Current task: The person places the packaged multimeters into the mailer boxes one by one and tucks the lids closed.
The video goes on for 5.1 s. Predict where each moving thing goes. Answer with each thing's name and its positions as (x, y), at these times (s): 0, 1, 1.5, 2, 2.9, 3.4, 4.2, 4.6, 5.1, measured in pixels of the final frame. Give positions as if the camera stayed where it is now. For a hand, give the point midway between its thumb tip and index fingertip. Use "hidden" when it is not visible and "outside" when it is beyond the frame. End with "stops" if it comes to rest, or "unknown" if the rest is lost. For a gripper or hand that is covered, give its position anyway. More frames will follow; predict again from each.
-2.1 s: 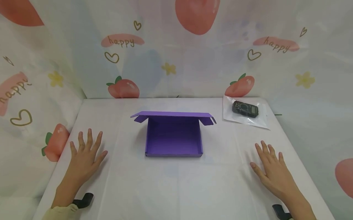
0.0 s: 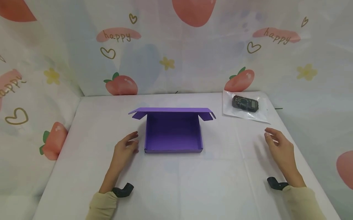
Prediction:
black multimeter in clear plastic bag: (245, 105) (245, 105) (245, 105) (245, 105) (245, 104) (245, 106) (243, 111) (242, 115) (242, 120)
left hand: (144, 137) (153, 136) (153, 136) (152, 134) (152, 133) (152, 133) (155, 134) (168, 133) (187, 135)
right hand: (272, 130) (278, 118) (278, 119) (275, 119) (271, 121) (270, 123) (270, 128) (270, 131) (272, 136)

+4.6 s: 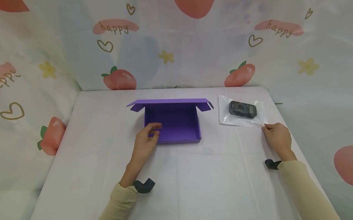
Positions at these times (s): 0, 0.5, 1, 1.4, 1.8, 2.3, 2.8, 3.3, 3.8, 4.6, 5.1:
black multimeter in clear plastic bag: (243, 111) (242, 116) (244, 119) (243, 119) (244, 122) (244, 126) (244, 128) (244, 128) (246, 128) (247, 129) (247, 132)
left hand: (167, 129) (186, 131) (202, 132) (216, 135) (226, 137) (226, 134) (223, 127) (227, 128) (232, 131) (235, 134) (234, 134)
right hand: (270, 127) (272, 132) (273, 136) (273, 136) (274, 139) (275, 142) (275, 144) (277, 144) (281, 139) stops

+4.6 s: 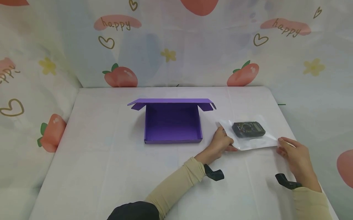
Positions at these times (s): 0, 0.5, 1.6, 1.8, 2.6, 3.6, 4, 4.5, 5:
black multimeter in clear plastic bag: (249, 131) (250, 134) (252, 140) (252, 142) (229, 141) (196, 138) (187, 134) (177, 129) (174, 125)
left hand: (237, 135) (236, 136) (238, 138) (237, 139) (210, 135) (177, 133) (169, 129) (159, 125) (157, 121)
right hand: (284, 139) (285, 141) (286, 147) (286, 148) (267, 150) (234, 145) (223, 141) (212, 135) (208, 129)

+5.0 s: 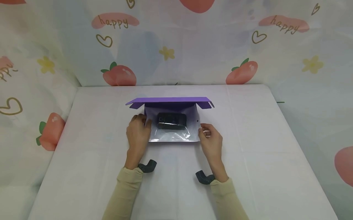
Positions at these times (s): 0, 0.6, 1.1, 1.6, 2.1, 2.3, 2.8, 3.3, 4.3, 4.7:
left hand: (155, 120) (154, 121) (154, 120) (155, 121) (175, 123) (175, 123) (173, 122) (173, 122) (171, 119) (170, 117)
right hand: (206, 127) (206, 125) (204, 125) (204, 125) (190, 124) (188, 124) (188, 123) (187, 123) stops

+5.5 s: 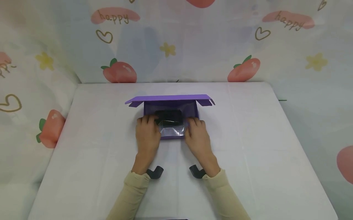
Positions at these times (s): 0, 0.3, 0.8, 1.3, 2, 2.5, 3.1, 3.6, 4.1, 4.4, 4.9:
left hand: (162, 121) (153, 121) (152, 117) (151, 118) (150, 118) (150, 115) (150, 114) stops
right hand: (194, 123) (203, 120) (203, 118) stops

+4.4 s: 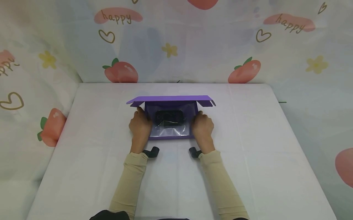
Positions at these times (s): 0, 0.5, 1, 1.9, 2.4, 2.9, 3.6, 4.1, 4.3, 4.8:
purple cardboard mailer box: (172, 117) (171, 118) (172, 117) (172, 117) (172, 116) (172, 117) (172, 110) stops
left hand: (151, 113) (150, 111) (150, 114) (153, 117) (153, 115) (145, 105) (146, 98) stops
right hand: (204, 117) (204, 117) (204, 118) (204, 119) (204, 117) (204, 115) (204, 117) (204, 117) (198, 114) (166, 122)

